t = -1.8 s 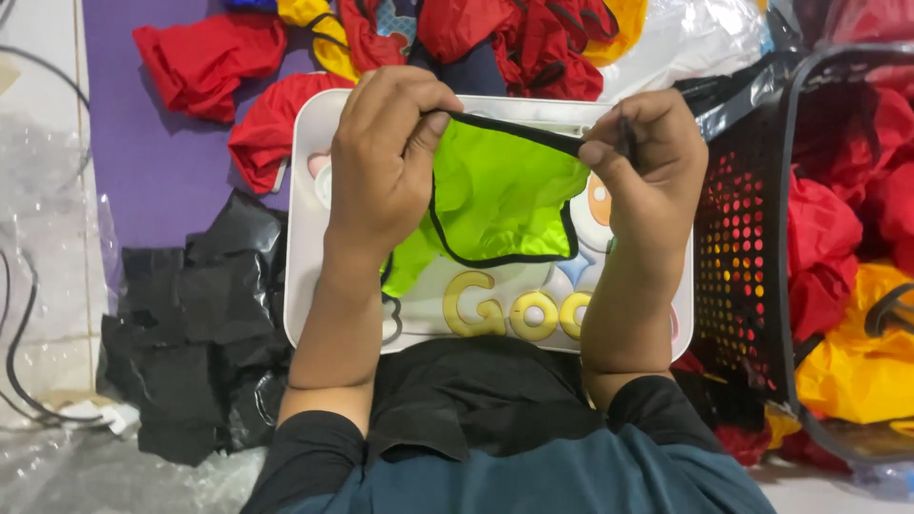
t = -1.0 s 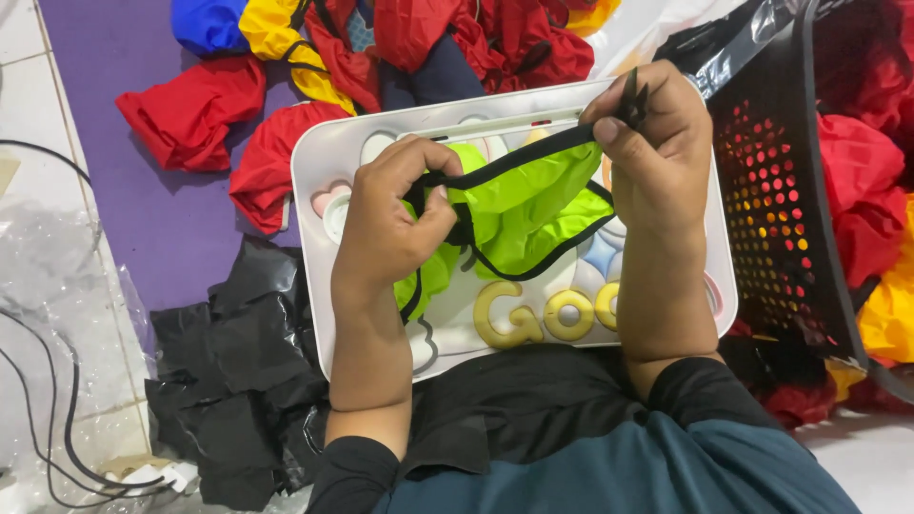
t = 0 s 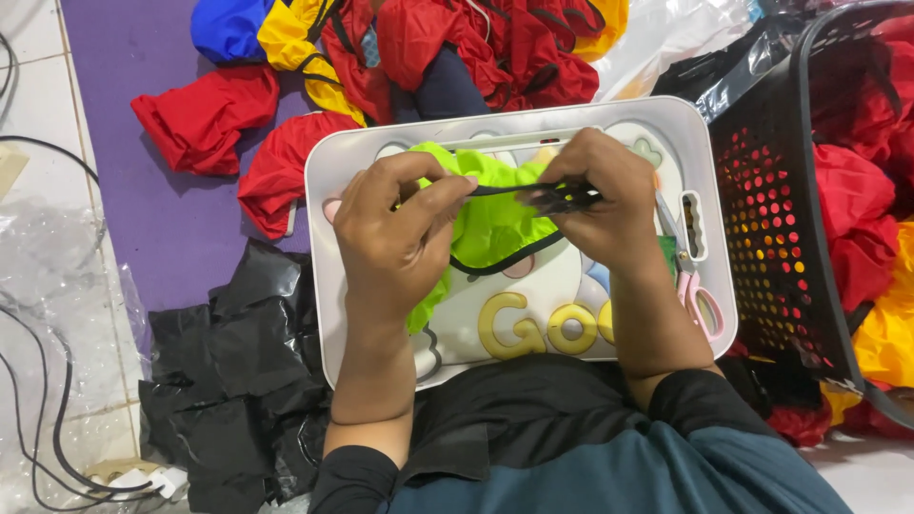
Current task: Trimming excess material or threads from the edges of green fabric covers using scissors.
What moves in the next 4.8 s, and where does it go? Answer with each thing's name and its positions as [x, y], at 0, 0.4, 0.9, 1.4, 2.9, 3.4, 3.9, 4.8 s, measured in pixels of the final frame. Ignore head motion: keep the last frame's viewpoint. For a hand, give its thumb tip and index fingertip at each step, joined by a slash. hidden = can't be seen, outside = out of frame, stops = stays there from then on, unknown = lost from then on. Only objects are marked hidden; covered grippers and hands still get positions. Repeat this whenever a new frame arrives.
neon green fabric cover with black trim: [488, 217] [484, 210] [490, 193] [496, 202] [515, 208] [482, 206] [483, 201] [507, 245]
small black thread snips: [566, 197] [558, 213] [562, 224] [575, 219] [630, 124] [557, 175] [537, 181] [590, 199]
left hand: [464, 177]/[478, 183] [444, 165]/[456, 176] [432, 158]/[453, 165] [495, 188]/[503, 186] [495, 204]/[512, 164] [513, 195]/[509, 138] [517, 203]/[500, 148] [486, 220]/[505, 213]
right hand: [525, 184]/[543, 177] [537, 164]/[550, 163] [577, 160]/[571, 180] [546, 173]/[552, 170] [610, 155]/[612, 109] [546, 188]/[564, 148] [528, 188]/[546, 155] [542, 207]/[544, 190]

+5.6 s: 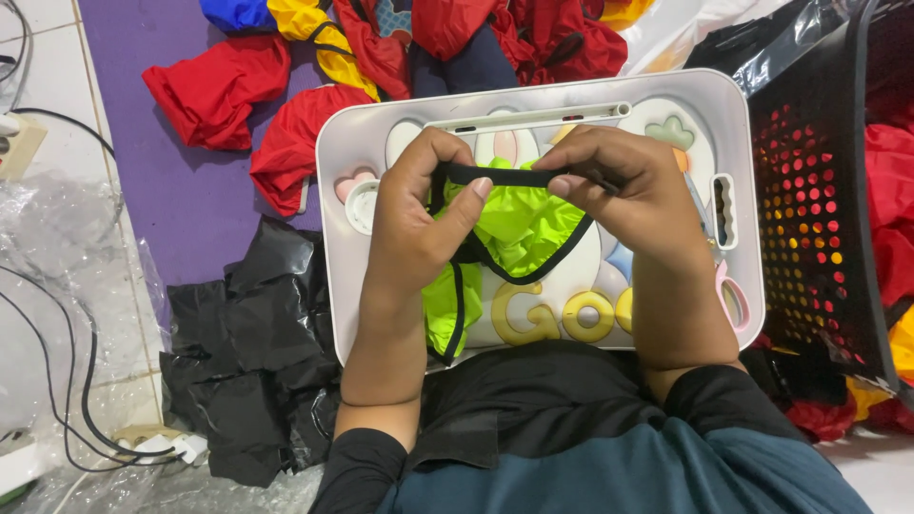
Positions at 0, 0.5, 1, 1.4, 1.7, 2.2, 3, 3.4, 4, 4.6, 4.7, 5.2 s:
neon green fabric cover with black trim: [507, 231] [502, 228] [504, 235] [511, 229] [519, 231] [531, 238] [512, 216] [502, 209] [509, 196] [512, 178] [511, 178] [507, 195]
small black thread snips: [607, 178] [584, 186] [581, 215] [603, 209] [621, 186] [614, 183] [648, 133] [560, 162] [554, 153] [517, 182] [517, 181] [543, 156]
left hand: [483, 179]/[473, 177] [471, 170]/[474, 169] [498, 169]/[501, 170] [481, 168]/[485, 166] [457, 156]/[484, 161] [518, 187]/[509, 153] [486, 172]/[496, 160] [471, 173]/[496, 154] [489, 184]/[517, 134] [500, 196]/[512, 114] [503, 194]/[510, 110] [492, 196]/[517, 122]
right hand: [557, 183]/[548, 175] [543, 165]/[544, 158] [541, 176]/[543, 175] [561, 166]/[567, 170] [564, 174]/[559, 180] [564, 192]/[552, 177] [625, 157]/[634, 95] [556, 175]/[560, 137] [556, 164]/[560, 134] [525, 188]/[526, 160] [521, 186]/[522, 162] [546, 166]/[549, 135]

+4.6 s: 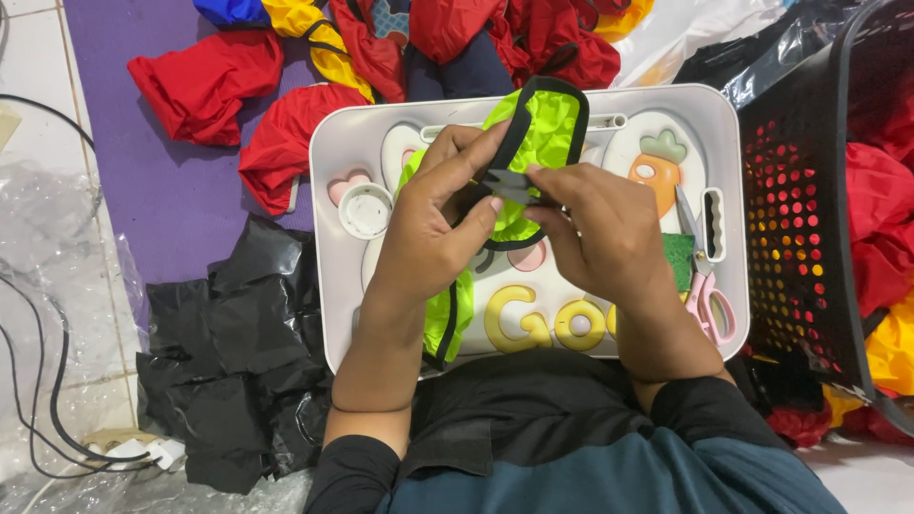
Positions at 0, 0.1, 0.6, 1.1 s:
small black thread snips: [520, 187] [519, 186] [546, 162] [611, 142]
left hand: [501, 200]/[517, 119] [505, 199]/[516, 115] [494, 200]/[522, 127] [474, 206]/[517, 159]
right hand: [527, 193]/[530, 166] [524, 191]/[525, 167] [549, 173]/[553, 142] [590, 150]/[606, 125]

